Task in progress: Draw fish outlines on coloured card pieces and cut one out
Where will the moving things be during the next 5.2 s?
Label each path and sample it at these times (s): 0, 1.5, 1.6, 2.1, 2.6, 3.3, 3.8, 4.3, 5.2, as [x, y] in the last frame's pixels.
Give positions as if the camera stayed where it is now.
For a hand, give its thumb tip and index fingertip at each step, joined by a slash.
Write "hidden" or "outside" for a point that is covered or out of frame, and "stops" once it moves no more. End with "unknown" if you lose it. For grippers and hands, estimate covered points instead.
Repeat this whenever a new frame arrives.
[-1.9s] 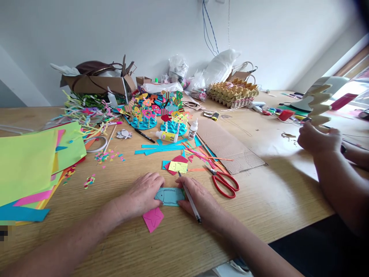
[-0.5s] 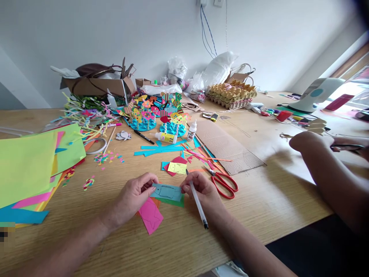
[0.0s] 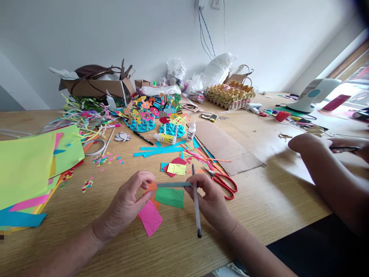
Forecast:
clear ballpoint pen: [196, 202] [197, 208] [209, 210] [198, 211] [195, 211] [194, 210] [194, 210] [195, 210] [200, 197]
light blue card piece: [172, 185] [182, 168] stops
left hand: [148, 188]/[153, 182] [159, 208]/[164, 207] [159, 209]/[165, 208] [163, 212]/[172, 203] [167, 215]/[173, 203] stops
right hand: [188, 186]/[189, 185] [187, 193]/[185, 192] [189, 195]/[187, 197] [184, 201]/[180, 202] [183, 202]/[177, 202] [182, 202]/[176, 202] [182, 202]/[176, 202] [183, 200]/[178, 201] [182, 192]/[182, 193]

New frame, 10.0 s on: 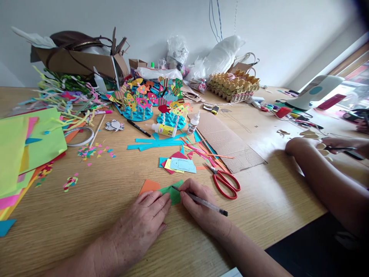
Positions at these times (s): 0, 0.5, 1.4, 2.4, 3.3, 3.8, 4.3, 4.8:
clear ballpoint pen: [199, 200] [200, 200] [200, 200] [201, 200] [214, 204] [207, 218] stops
left hand: [166, 218]/[174, 204] [166, 216]/[173, 205] [166, 217]/[173, 204] [166, 216]/[175, 204] [155, 212]/[172, 203] [159, 209]/[170, 209] [162, 209]/[170, 209] [163, 211]/[171, 210]
right hand: [184, 193]/[182, 196] [184, 193]/[182, 196] [185, 193]/[183, 196] [185, 192]/[184, 196] [191, 197]/[191, 201] [188, 209]/[184, 213] stops

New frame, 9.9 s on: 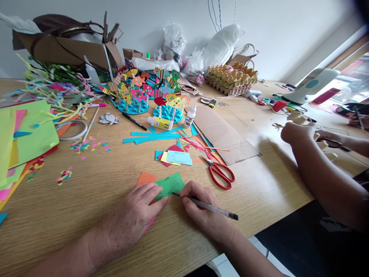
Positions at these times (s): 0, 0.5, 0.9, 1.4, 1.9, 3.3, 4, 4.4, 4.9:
clear ballpoint pen: [205, 205] [204, 206] [209, 204] [208, 200] [203, 199] [191, 201] [188, 200] [192, 203] [196, 203]
left hand: [159, 201]/[168, 200] [160, 200]/[168, 200] [160, 201]/[168, 200] [146, 185]/[156, 182] [151, 197]/[159, 189] [153, 203]/[161, 199] [150, 201]/[160, 199] [150, 202]/[159, 201] [153, 202]/[160, 200]
right hand: [188, 199]/[186, 202] [187, 200]/[185, 203] [190, 196]/[188, 200] [189, 185]/[182, 183] [182, 190]/[177, 185] [177, 193]/[173, 195] [174, 193]/[172, 195] [179, 196]/[175, 200] [181, 200]/[178, 202]

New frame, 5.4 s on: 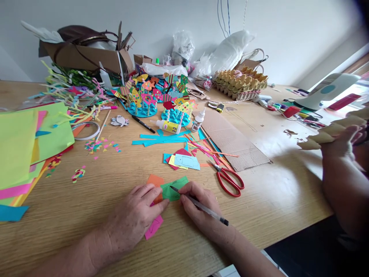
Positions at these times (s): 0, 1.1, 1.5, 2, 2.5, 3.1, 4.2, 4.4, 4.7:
right hand: [184, 197]/[181, 199] [189, 202]/[186, 205] [182, 197]/[179, 199] [190, 204]/[186, 205] [190, 203]/[186, 206] [185, 202]/[181, 203] stops

